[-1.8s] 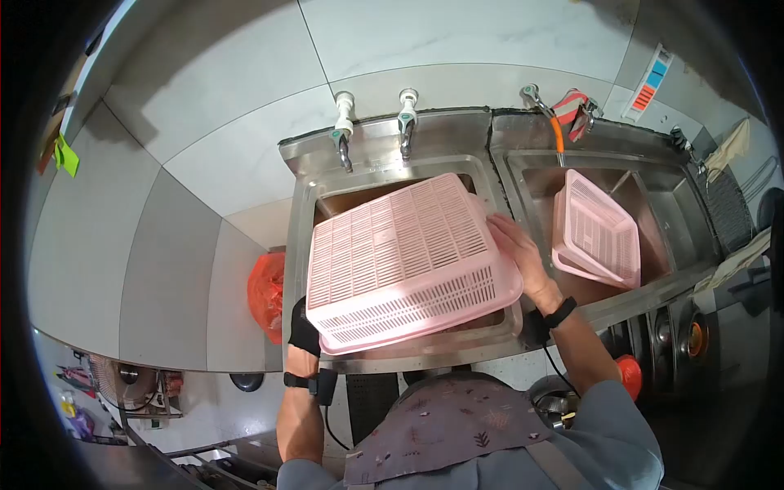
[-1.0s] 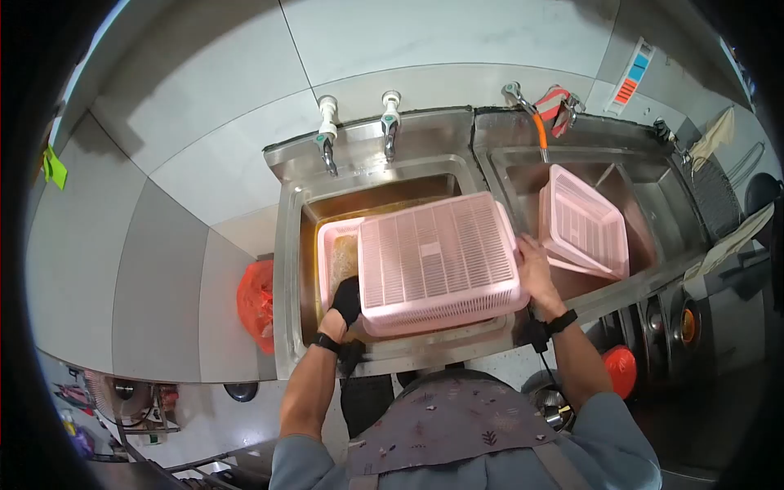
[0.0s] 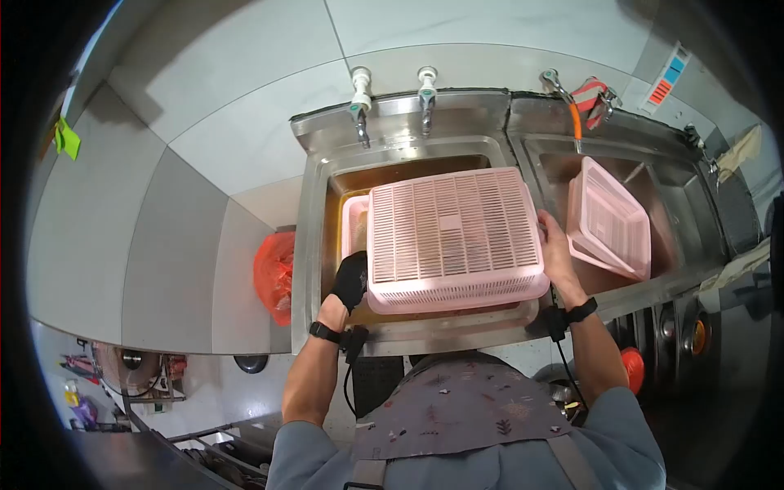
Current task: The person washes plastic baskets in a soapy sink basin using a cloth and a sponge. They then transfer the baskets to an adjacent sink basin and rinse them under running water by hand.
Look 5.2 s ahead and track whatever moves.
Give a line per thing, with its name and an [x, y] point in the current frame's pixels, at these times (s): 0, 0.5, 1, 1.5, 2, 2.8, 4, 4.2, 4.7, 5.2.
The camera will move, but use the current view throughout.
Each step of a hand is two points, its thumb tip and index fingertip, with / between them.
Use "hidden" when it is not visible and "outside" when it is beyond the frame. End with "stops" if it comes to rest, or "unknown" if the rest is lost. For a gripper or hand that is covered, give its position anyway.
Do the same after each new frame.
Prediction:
pink slotted plastic basket: [454, 239] [417, 240] [401, 238] [408, 233] [429, 222] [456, 208] [621, 226] [625, 237] stops
dark blue cloth: hidden hidden hidden hidden hidden hidden [462, 262] [462, 262] [452, 259] [420, 275]
left hand: [380, 266]/[382, 262] [336, 270]/[341, 263] [315, 278]/[319, 265] [322, 269]/[327, 259] [329, 247]/[332, 236] [345, 241]/[347, 216] [388, 234]/[380, 225] [366, 244]/[353, 237] [359, 250]/[349, 253] [368, 251]/[360, 245]
right hand: [537, 225]/[538, 212] [506, 223]/[506, 200] [489, 219]/[494, 182] [505, 214]/[504, 193] [532, 215]/[533, 195] [579, 230]/[587, 199] [623, 223]/[630, 204] [557, 204]/[556, 189] [456, 278]/[449, 260] [409, 267]/[405, 257]

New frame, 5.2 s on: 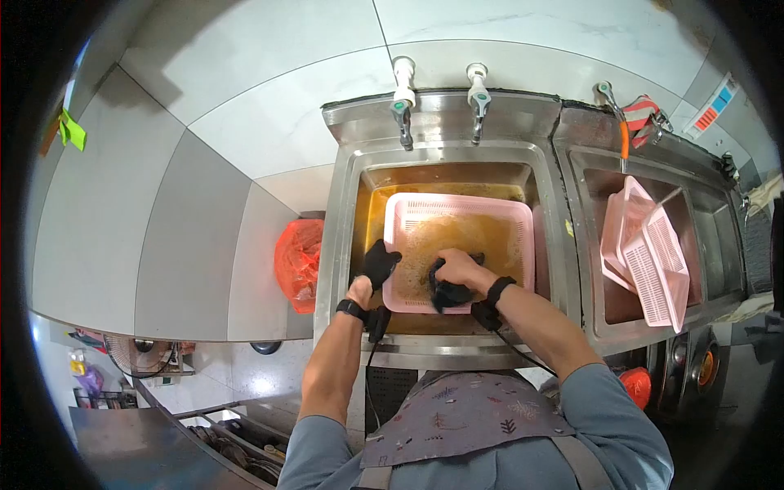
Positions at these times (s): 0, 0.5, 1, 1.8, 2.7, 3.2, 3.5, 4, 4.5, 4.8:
pink slotted plastic basket: hidden hidden hidden hidden [423, 269] [440, 257] stops
dark blue cloth: [452, 285] [406, 197] [456, 207] [479, 217] [452, 230] [433, 239] [424, 241] [467, 229] [416, 229] [418, 244]
worn green sponge: hidden [427, 275] [427, 275] [427, 275] [427, 275] [427, 275] [442, 274] [464, 272] [460, 274] [457, 276]
left hand: [399, 255]/[391, 247] [402, 259]/[394, 250] [399, 257]/[390, 251] [393, 257]/[396, 245] [393, 256]/[394, 249] [397, 254]/[399, 248] [393, 272]/[385, 258] [395, 273]/[387, 259] [395, 267]/[389, 257] [399, 253]/[400, 252]
right hand: [441, 277]/[438, 265] [401, 219]/[387, 203] [467, 209]/[460, 187] [473, 235]/[479, 209] [395, 235]/[400, 234] [388, 233]/[392, 233] [418, 283]/[406, 260] [468, 252]/[469, 238] [401, 251]/[397, 228] [403, 274]/[406, 250]

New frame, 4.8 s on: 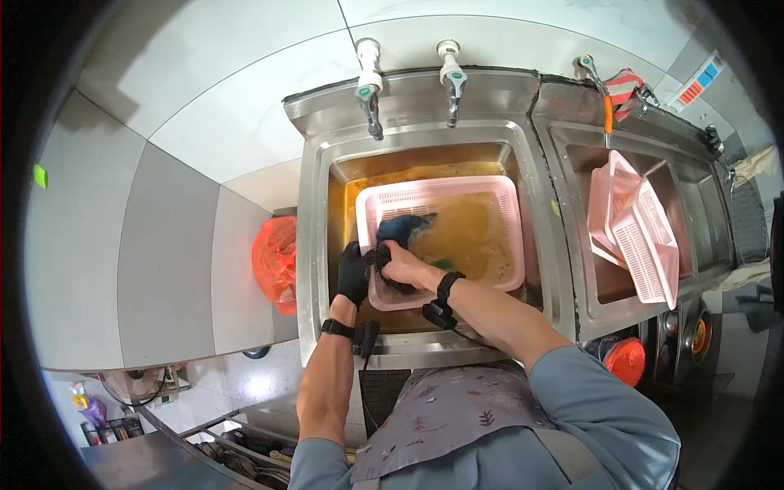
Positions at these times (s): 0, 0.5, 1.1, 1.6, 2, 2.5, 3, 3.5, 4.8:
pink slotted plastic basket: [441, 240] [437, 243] [435, 235] [436, 232] [433, 237] [426, 235] [411, 256] [393, 256] [497, 222]
dark blue cloth: [397, 236] [421, 261] [455, 229] [410, 250] [418, 266] [489, 271] [482, 281] [496, 277] hidden
worn green sponge: [441, 266] [441, 266] [490, 210] [493, 275] stops
left hand: [378, 249]/[379, 247] [370, 253]/[362, 253] [373, 251]/[369, 249] [372, 251]/[369, 252] [364, 254]/[362, 255] [350, 251]/[343, 247] [326, 288]/[313, 275] [313, 310]/[294, 297] [401, 266]/[404, 245]
right hand: [385, 270]/[385, 244] [446, 286]/[445, 278] [478, 233]/[472, 220] [397, 276]/[395, 263] [447, 282]/[445, 278] [519, 255]/[517, 251] [516, 257]/[514, 251] [482, 235]/[490, 210] [589, 242]/[597, 217]

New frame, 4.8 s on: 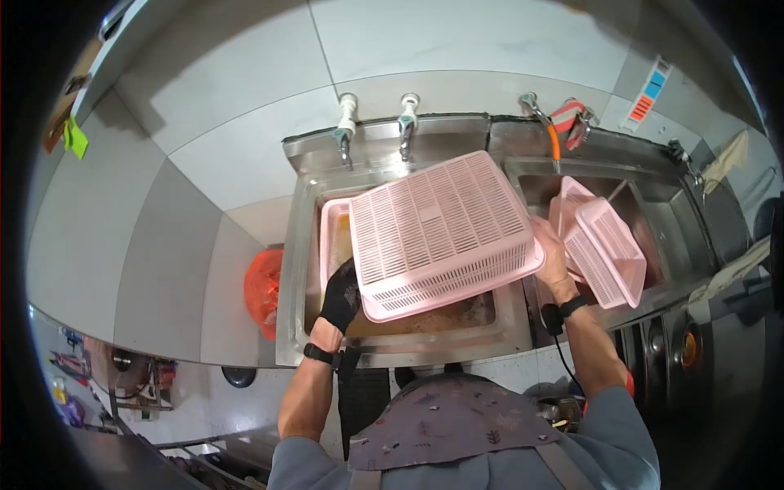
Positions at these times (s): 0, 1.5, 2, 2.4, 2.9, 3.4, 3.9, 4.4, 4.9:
pink slotted plastic basket: [606, 252] [606, 252] [620, 232] [650, 266] [650, 266] [650, 266] hidden hidden hidden
pink slotted plastic basket: [443, 235] [465, 218] [462, 224] [472, 222] [557, 192] [603, 237] [604, 236] [601, 240] [591, 240]
left hand: [363, 271]/[367, 255] [379, 245]/[389, 238] [380, 244]/[388, 237] [385, 244]/[393, 235] [415, 229]/[424, 221] [386, 245]/[389, 238] [356, 257]/[351, 256] [376, 254]/[360, 236] [355, 257]/[343, 252]
right hand: [523, 243]/[527, 219] [568, 268]/[578, 235] [608, 242]/[611, 241] [560, 219]/[556, 224] [640, 236]/[632, 226] [599, 230]/[609, 213] [501, 258]/[503, 240] [552, 262]/[566, 253] [447, 238]/[450, 224]

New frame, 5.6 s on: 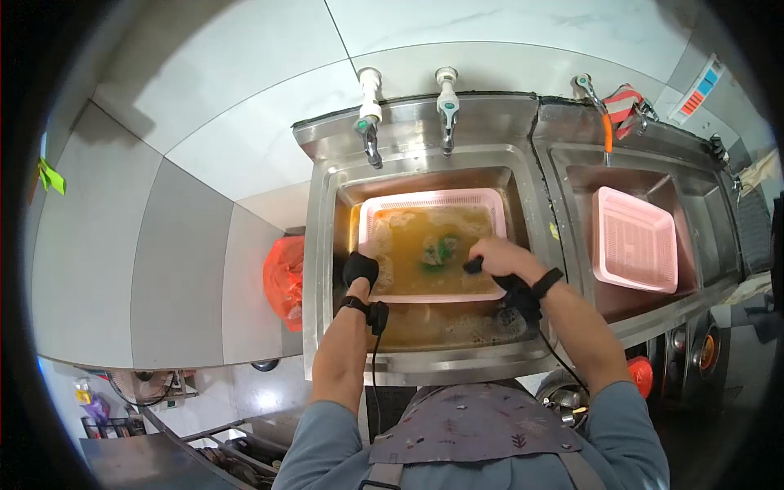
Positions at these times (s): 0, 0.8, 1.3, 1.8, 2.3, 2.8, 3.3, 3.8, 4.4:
pink slotted plastic basket: [432, 246] [437, 252] [437, 261] [437, 262] [434, 260] [434, 260] [440, 260] stops
dark blue cloth: [500, 277] [513, 198] [461, 245] [403, 257] [405, 252] [466, 241] [404, 249] [432, 256] [383, 223]
left hand: [371, 260]/[365, 260] [368, 268]/[357, 262] [382, 259]/[372, 270] [369, 257]/[376, 271] [381, 267]/[373, 278] [386, 269]/[374, 276] [380, 262]/[372, 275] [381, 267]/[373, 281] [382, 277]/[373, 279]
right hand: [482, 265]/[473, 262] [504, 165]/[486, 146] [462, 257]/[477, 221] [415, 270]/[406, 248] [411, 266]/[400, 245] [457, 242]/[468, 223] [392, 259]/[394, 228] [443, 269]/[436, 248] [392, 223]/[381, 210]

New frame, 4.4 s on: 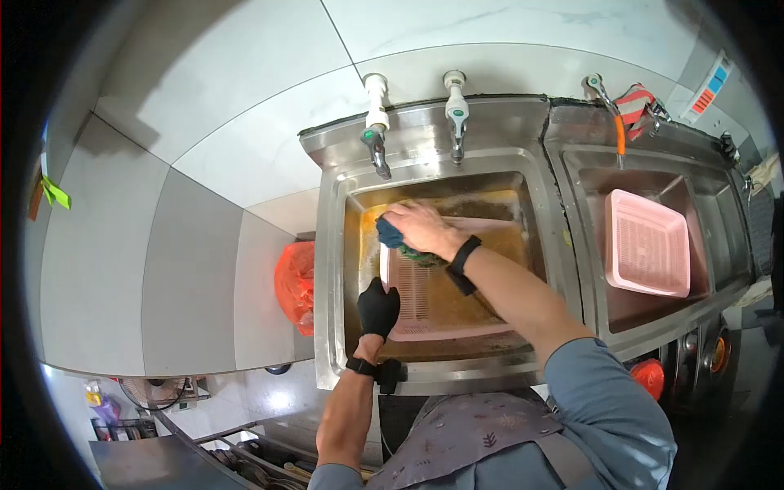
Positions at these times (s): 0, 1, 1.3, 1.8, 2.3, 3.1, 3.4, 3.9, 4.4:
dark blue cloth: [393, 232] [470, 228] [403, 238] [398, 298] [439, 297] [433, 268] [426, 282] [456, 289] [459, 243]
worn green sponge: [418, 254] [418, 254] [418, 254] [418, 254] [418, 254] [418, 250] [428, 270] [443, 302] [443, 259]
left hand: [393, 286]/[385, 288] [381, 284]/[375, 298] [368, 276]/[381, 288] [370, 273]/[386, 276] [390, 278]/[391, 278] [394, 277]/[389, 280] [389, 270]/[389, 282] [386, 274]/[381, 279] [392, 276]/[385, 275]
right hand: [402, 232]/[391, 219] [469, 235]/[483, 213] [398, 248]/[400, 221] [404, 339]/[392, 322] [490, 321]/[484, 318] [409, 265]/[421, 246] [402, 302]/[397, 280] [472, 306]/[457, 300] [448, 244]/[449, 233]

